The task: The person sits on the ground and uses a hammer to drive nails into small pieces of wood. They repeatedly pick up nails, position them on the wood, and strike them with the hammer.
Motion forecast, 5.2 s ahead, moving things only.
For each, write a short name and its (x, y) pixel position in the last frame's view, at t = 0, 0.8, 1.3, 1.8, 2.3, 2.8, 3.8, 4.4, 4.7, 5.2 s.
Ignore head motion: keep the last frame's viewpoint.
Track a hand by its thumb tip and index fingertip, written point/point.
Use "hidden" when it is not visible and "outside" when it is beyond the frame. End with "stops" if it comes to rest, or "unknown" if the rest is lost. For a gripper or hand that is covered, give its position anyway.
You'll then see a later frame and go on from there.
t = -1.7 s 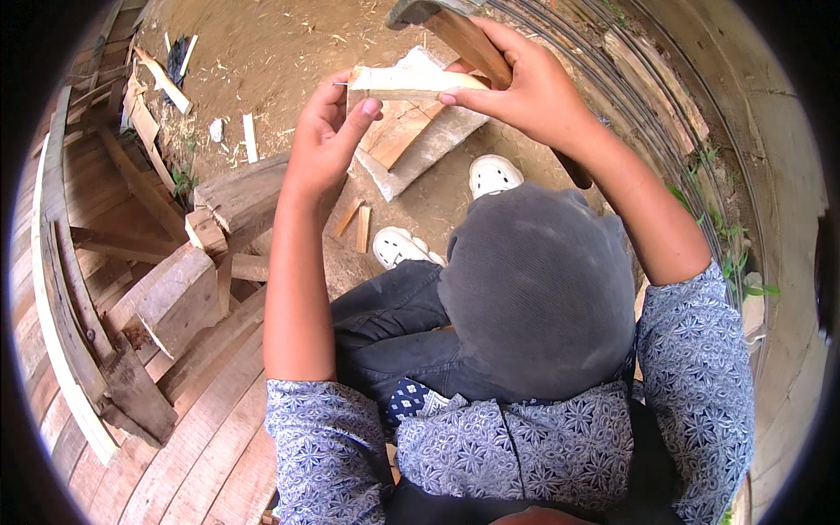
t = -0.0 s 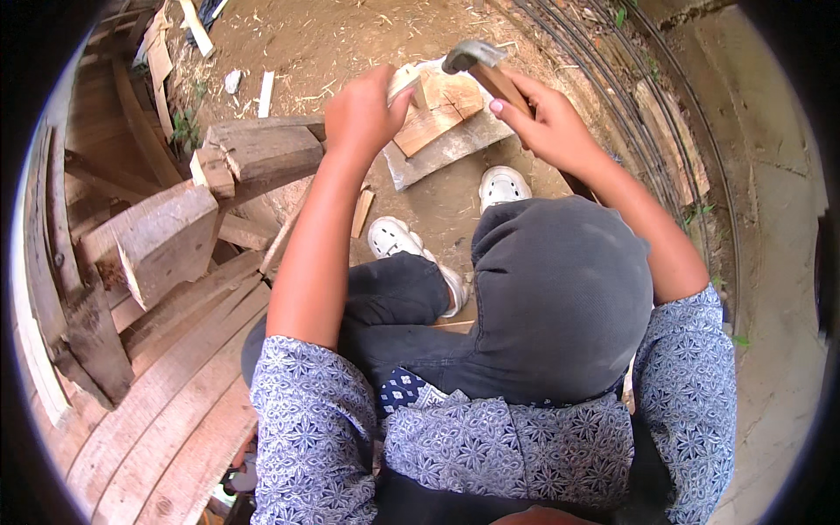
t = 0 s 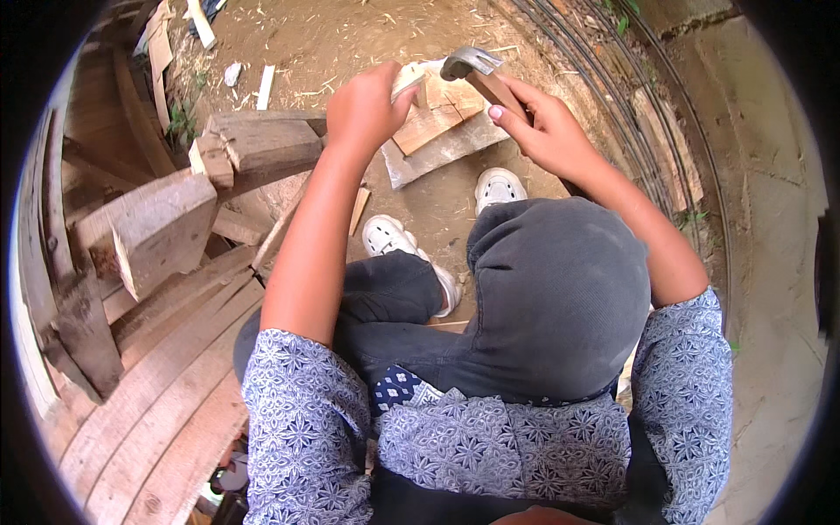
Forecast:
claw hammer with wooden handle: (496, 89) (468, 75) (521, 77) (519, 85) (606, 62) (746, 116) (541, 88) (510, 82) (472, 50) (453, 5)
L-shaped nailed wood piece: (409, 79) (413, 84) (412, 90) (410, 90) (468, 51) (531, 34) (392, 80) (410, 81) stops
left hand: (413, 90)/(394, 74) (418, 99)/(400, 78) (419, 103)/(401, 87) (415, 105)/(400, 82) (449, 82)/(439, 45) (459, 54)/(469, 2) (395, 95)/(377, 80) (412, 96)/(392, 83) (411, 95)/(388, 90) (404, 99)/(387, 90)
right hand: (490, 109)/(488, 77) (468, 99)/(461, 66) (516, 97)/(513, 64) (514, 104)/(510, 73) (554, 94)/(589, 28) (646, 115)/(725, 58) (532, 107)/(536, 76) (502, 102)/(498, 69) (470, 72)/(465, 39) (427, 38)/(426, 5)

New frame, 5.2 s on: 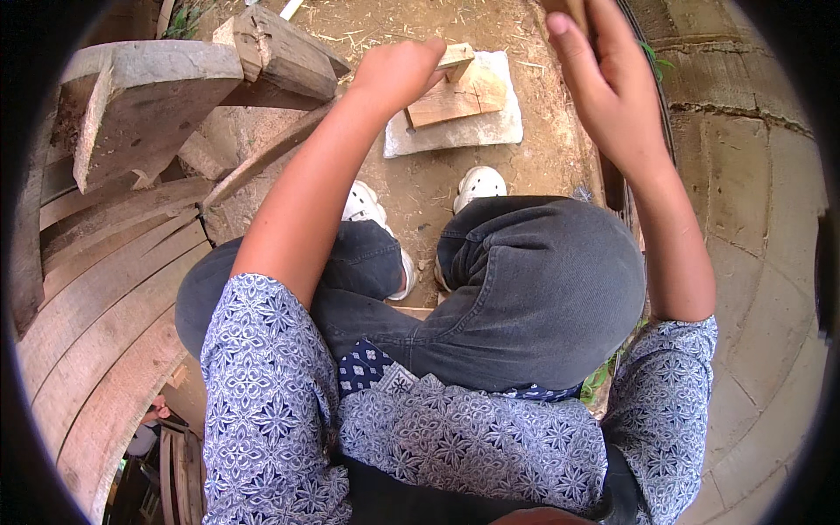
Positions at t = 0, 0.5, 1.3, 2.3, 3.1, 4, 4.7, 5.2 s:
claw hammer with wooden handle: (575, 18) (527, 70) (521, 52) (564, 71) (591, 103) (591, 83) (561, 82) (536, 98)
L-shaped nailed wood piece: (454, 58) (472, 59) (464, 60) (464, 47) (504, 55) (487, 29) (465, 40) (451, 76)
left hand: (444, 72)/(430, 57) (455, 72)/(442, 58) (454, 74)/(437, 60) (465, 60)/(443, 51) (492, 48)/(484, 62) (475, 30)/(476, 42) (459, 28)/(457, 25) (446, 64)/(423, 57)
right hand: (542, 30)/(546, 5) (533, 69)/(537, 48) (522, 63)/(533, 51) (542, 74)/(545, 70) (556, 92)/(572, 91) (561, 58)/(573, 57) (525, 70)/(542, 60) (509, 83)/(520, 82)

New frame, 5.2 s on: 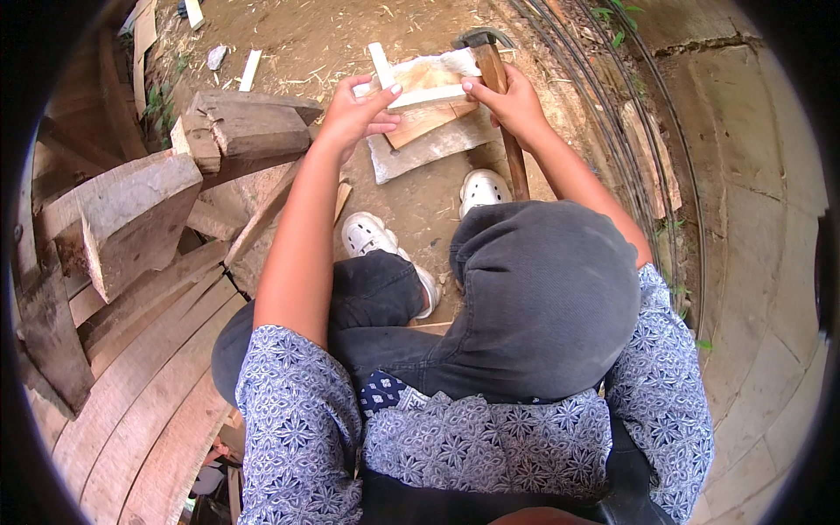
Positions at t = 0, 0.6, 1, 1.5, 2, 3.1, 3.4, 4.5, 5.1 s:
claw hammer with wooden handle: (497, 89) (503, 82) (499, 89) (497, 88) (509, 87) (490, 84) (485, 88) (550, 129) (550, 114)
L-shaped nailed wood piece: (407, 94) (423, 73) (426, 84) (418, 79) (422, 64) (409, 76) (438, 65) (364, 102) (388, 66)
short pale wood strip: (341, 199) (341, 199) (341, 199) (341, 188) (423, 128) (458, 102) (452, 103) (443, 97) (448, 97)
left hand: (397, 85)/(377, 82) (359, 111)/(366, 116) (339, 193)/(326, 175) (348, 182)/(334, 173) (397, 97)/(393, 88) (442, 119)/(430, 117) (444, 69)/(441, 38) (373, 51)/(379, 45) (406, 65)/(398, 44)
right hand: (464, 84)/(477, 77) (468, 71)/(483, 64) (469, 81)/(481, 76) (466, 78)/(478, 73) (465, 70)/(475, 67) (454, 55)/(456, 63) (451, 50)/(450, 58) (536, 133)/(550, 114) (464, 104)/(465, 78)

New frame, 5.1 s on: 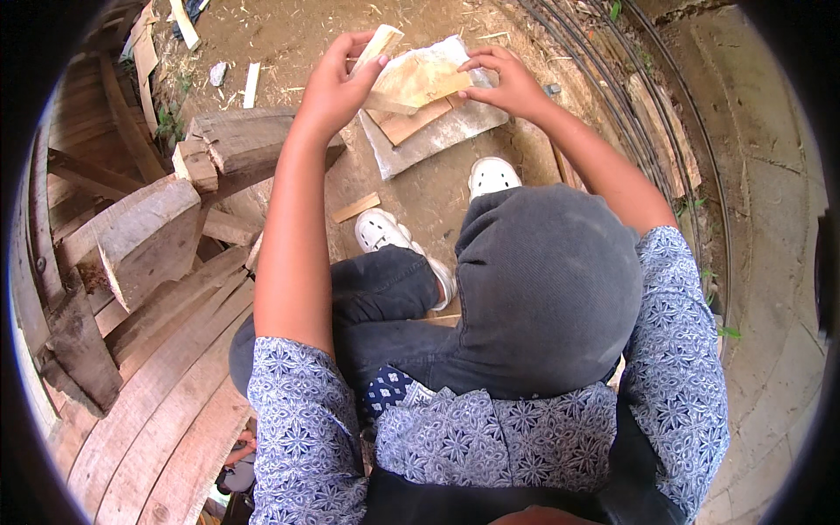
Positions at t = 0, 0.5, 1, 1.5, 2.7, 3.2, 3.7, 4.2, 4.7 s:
L-shaped nailed wood piece: (373, 66) (393, 61) (415, 68) (405, 61) (406, 62) (365, 113) (351, 118) (365, 160) (392, 105)
short pale wood strip: (440, 88) (437, 72) (447, 69) (434, 64) (435, 70) (424, 86) (395, 67) (419, 91) (427, 87)
left hand: (389, 62)/(381, 42) (401, 69)/(397, 48) (419, 80)/(421, 54) (408, 75)/(406, 47) (415, 77)/(406, 56) (397, 51)/(392, 65) (356, 55)/(364, 63) (390, 109)/(389, 120) (403, 113)/(380, 99)
right hand: (460, 93)/(458, 67) (429, 85)/(428, 56) (435, 85)/(431, 59) (419, 82)/(416, 56) (419, 85)/(414, 58) (414, 83)/(414, 95) (441, 82)/(416, 69) (458, 74)/(448, 70) (448, 82)/(451, 90)

